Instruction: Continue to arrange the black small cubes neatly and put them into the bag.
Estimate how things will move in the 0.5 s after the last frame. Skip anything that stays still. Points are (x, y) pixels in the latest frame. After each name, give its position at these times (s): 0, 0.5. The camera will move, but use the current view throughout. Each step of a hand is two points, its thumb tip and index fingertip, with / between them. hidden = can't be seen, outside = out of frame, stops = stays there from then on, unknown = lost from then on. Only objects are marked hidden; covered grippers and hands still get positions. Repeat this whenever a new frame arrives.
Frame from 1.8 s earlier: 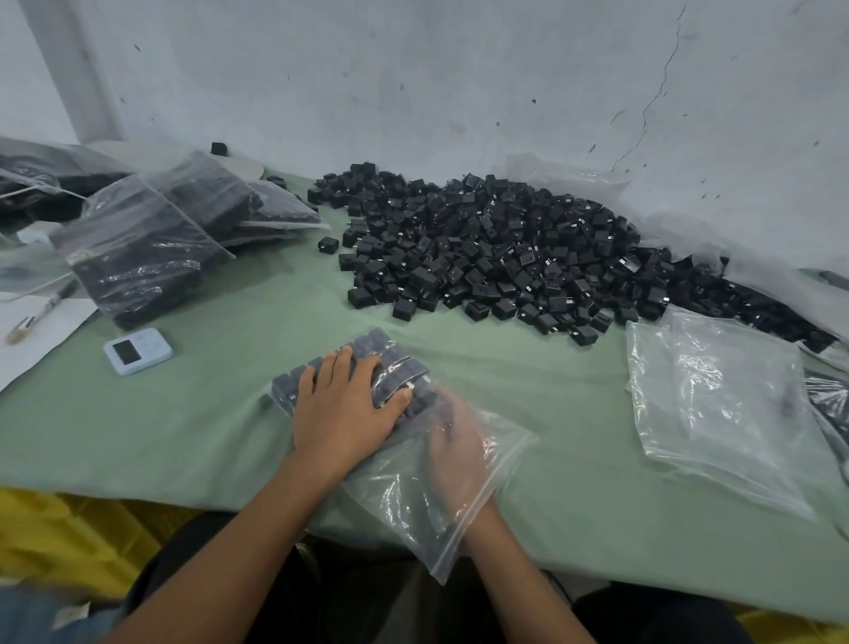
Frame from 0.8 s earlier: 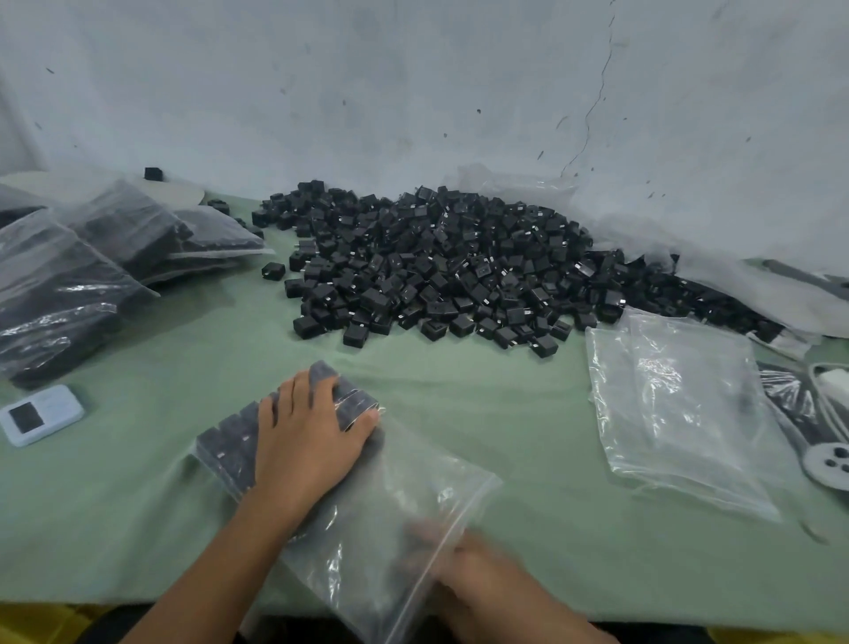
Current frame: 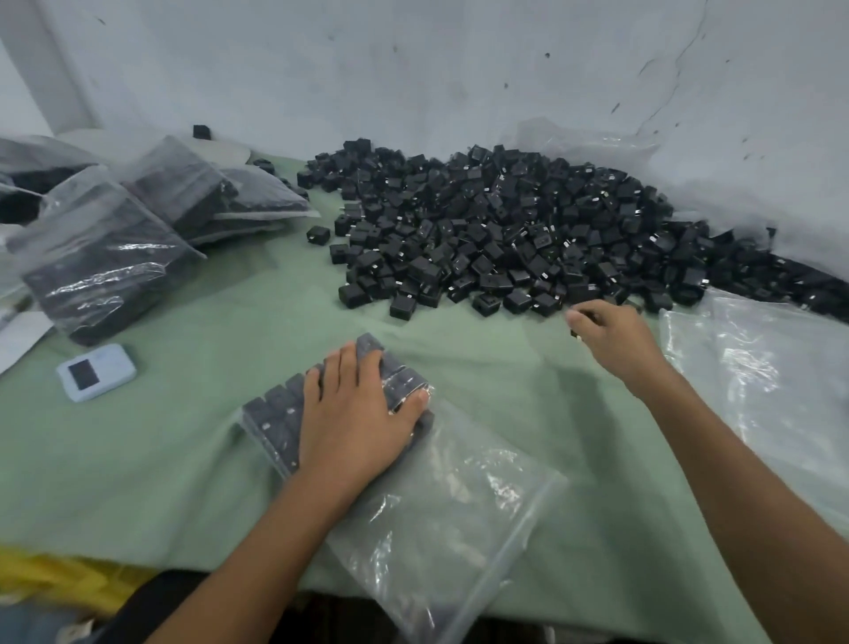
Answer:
small black charger cube: (581, 321) (561, 612)
right hand: (569, 315)/(564, 318) (546, 633)/(536, 596)

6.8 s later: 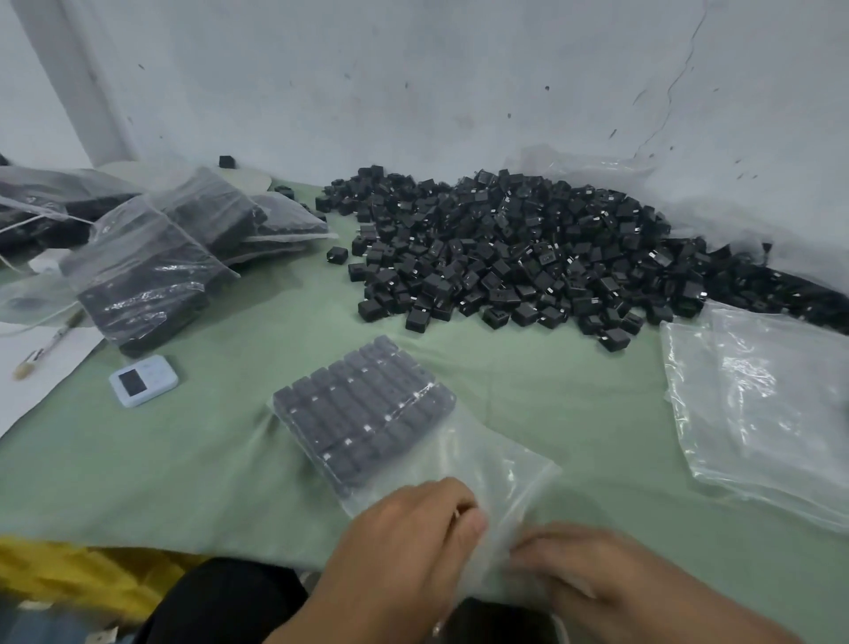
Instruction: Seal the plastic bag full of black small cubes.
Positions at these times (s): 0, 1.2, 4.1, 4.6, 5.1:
clear zip bag with rows of black cubes: (409, 458) (416, 439) hidden hidden (397, 462)
handful of black charger cubes: hidden (481, 332) (549, 370) stops
small black charger cube: hidden hidden (395, 502) (384, 500) (373, 498)
left hand: (485, 510)/(469, 506) (314, 396)/(319, 408) unknown
right hand: (530, 588)/(489, 570) (443, 323)/(461, 311) (378, 481)/(368, 479) unknown

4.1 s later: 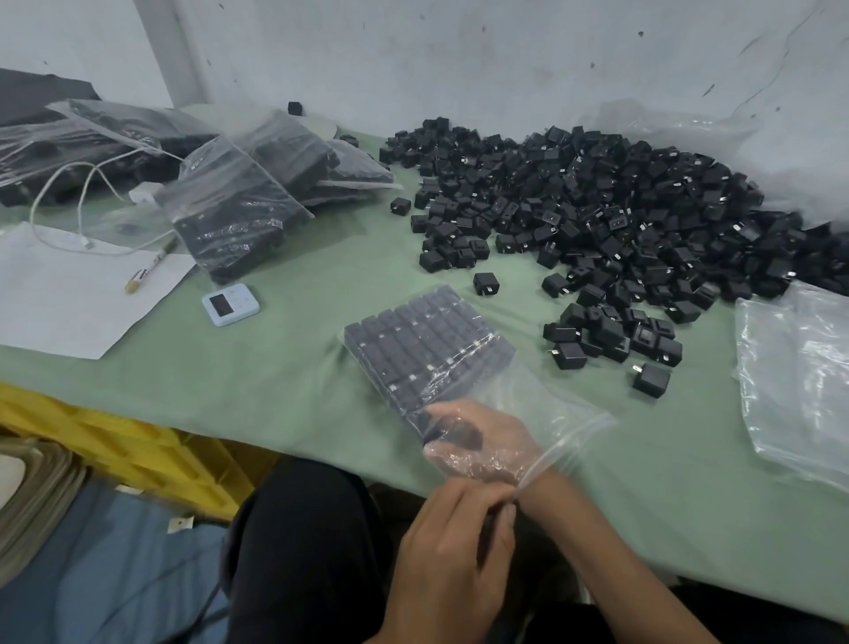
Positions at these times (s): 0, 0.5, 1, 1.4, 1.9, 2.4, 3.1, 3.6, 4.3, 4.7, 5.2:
small black charger cube: (455, 433) (443, 431) (431, 429) (425, 431) (423, 433) (425, 433) (425, 434) (425, 434) hidden hidden hidden
small black charger cube: (569, 355) (569, 355) (569, 355) (569, 355) (569, 355) (569, 355) (576, 357) (625, 536) (480, 419) (469, 418) (451, 428)

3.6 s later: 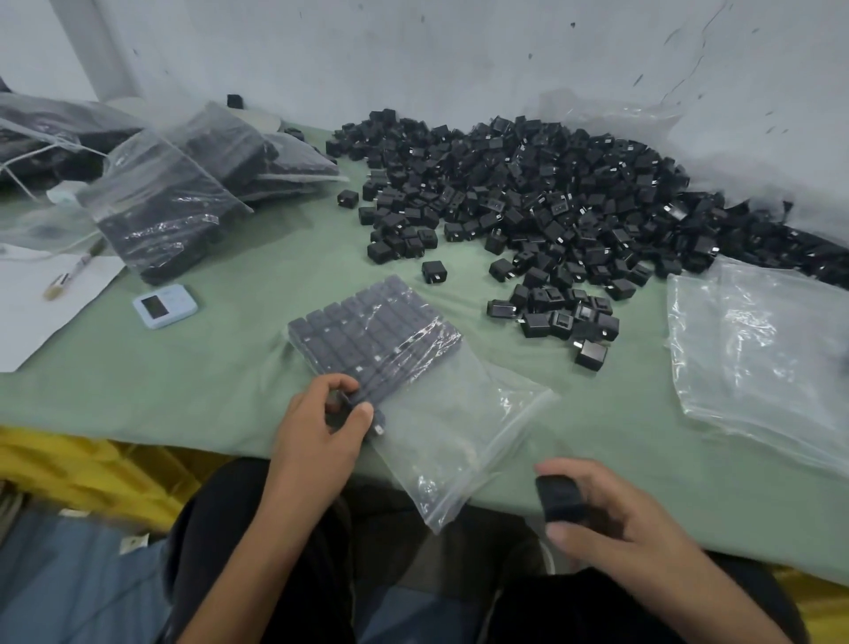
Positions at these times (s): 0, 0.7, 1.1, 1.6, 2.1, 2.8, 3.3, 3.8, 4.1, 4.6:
small black charger cube: (561, 499) (429, 404) (415, 403) (400, 415) (409, 417) (414, 426) (413, 419) (411, 425) hidden hidden
small black charger cube: (592, 355) (592, 355) (592, 355) (592, 355) (592, 355) (592, 355) (592, 355) (592, 355) (592, 355) (606, 376)
left hand: (366, 404)/(358, 389) (368, 403)/(359, 390) (368, 404)/(361, 388) (368, 403)/(361, 388) (367, 405)/(359, 388) (496, 530)/(492, 504) (434, 516)/(443, 487) (391, 384)/(384, 350) (390, 385)/(378, 350) (388, 384)/(376, 349)
right hand: (545, 537)/(533, 480) (421, 412)/(416, 392) (396, 420)/(405, 397) (390, 427)/(393, 418) (384, 414)/(378, 425) (376, 424)/(391, 389) (377, 425)/(385, 421) (387, 431)/(383, 424) (471, 488)/(439, 464) (586, 379)/(588, 357)

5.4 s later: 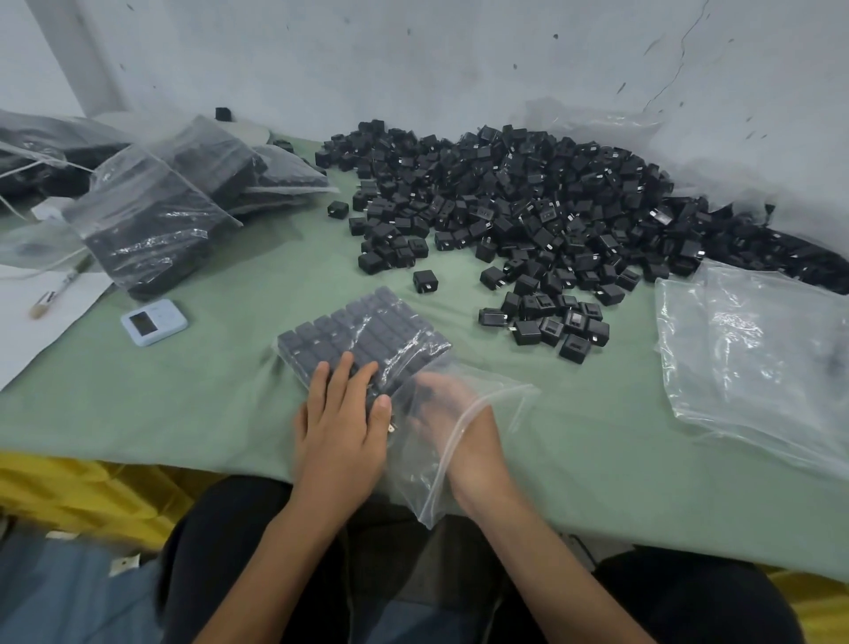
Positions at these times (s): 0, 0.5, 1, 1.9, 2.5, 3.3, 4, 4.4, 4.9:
small black charger cube: (574, 348) (574, 348) (574, 348) (579, 350) (450, 448) (423, 402) hidden hidden hidden
small black charger cube: (527, 332) (527, 332) (527, 332) (527, 332) (527, 332) (527, 332) (527, 332) (529, 337) (490, 471)
left hand: (379, 394)/(370, 359) (379, 395)/(369, 360) (387, 397)/(369, 359) (391, 391)/(374, 363) (390, 392)/(375, 362) (391, 390)/(373, 361) (401, 369)/(383, 343) stops
right hand: (417, 389)/(403, 379) (412, 418)/(400, 398) (407, 411)/(409, 397) (563, 355)/(566, 340) (447, 455)/(431, 439) (413, 401)/(410, 384) (542, 464)/(514, 460) (508, 345)/(519, 328) (492, 476)/(484, 460)

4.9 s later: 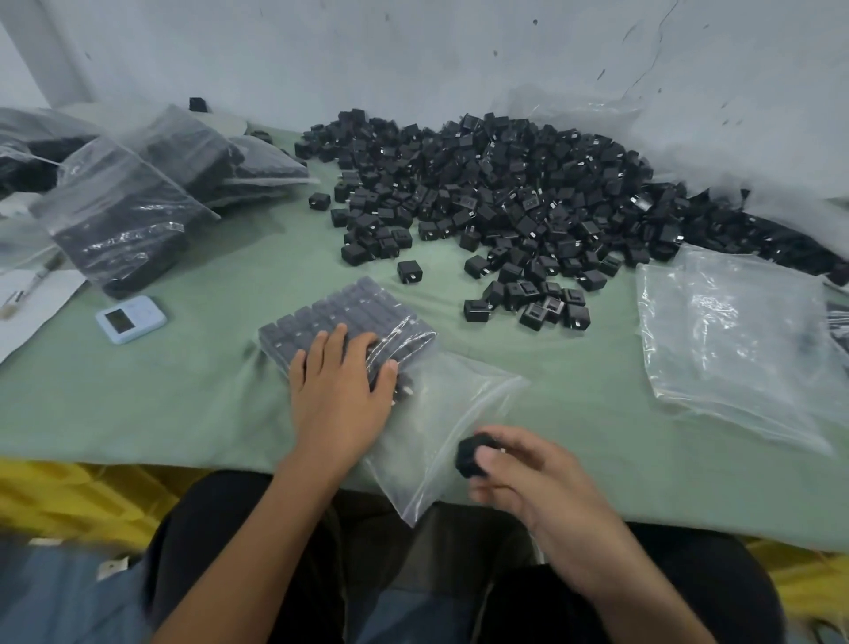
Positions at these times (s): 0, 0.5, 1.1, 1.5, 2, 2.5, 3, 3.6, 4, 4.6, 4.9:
small black charger cube: (476, 455) (418, 380) (420, 376) (420, 380) hidden hidden hidden hidden hidden hidden hidden
small black charger cube: (533, 316) (533, 316) (533, 316) (533, 316) (533, 316) (539, 317) (545, 318) (435, 403) (455, 380) (437, 367) (433, 368)
left hand: (386, 359)/(368, 333) (385, 359)/(367, 334) (386, 358)/(368, 332) (391, 339)/(375, 334) (411, 346)/(386, 320) stops
right hand: (478, 460)/(470, 445) (426, 378)/(402, 376) (417, 366)/(411, 367) (414, 374)/(398, 369) (414, 374)/(422, 350) (479, 306)/(466, 294) (528, 322)/(537, 312) (437, 408)/(427, 403) (444, 390)/(438, 376) (438, 372)/(429, 352) (439, 368)/(431, 356)

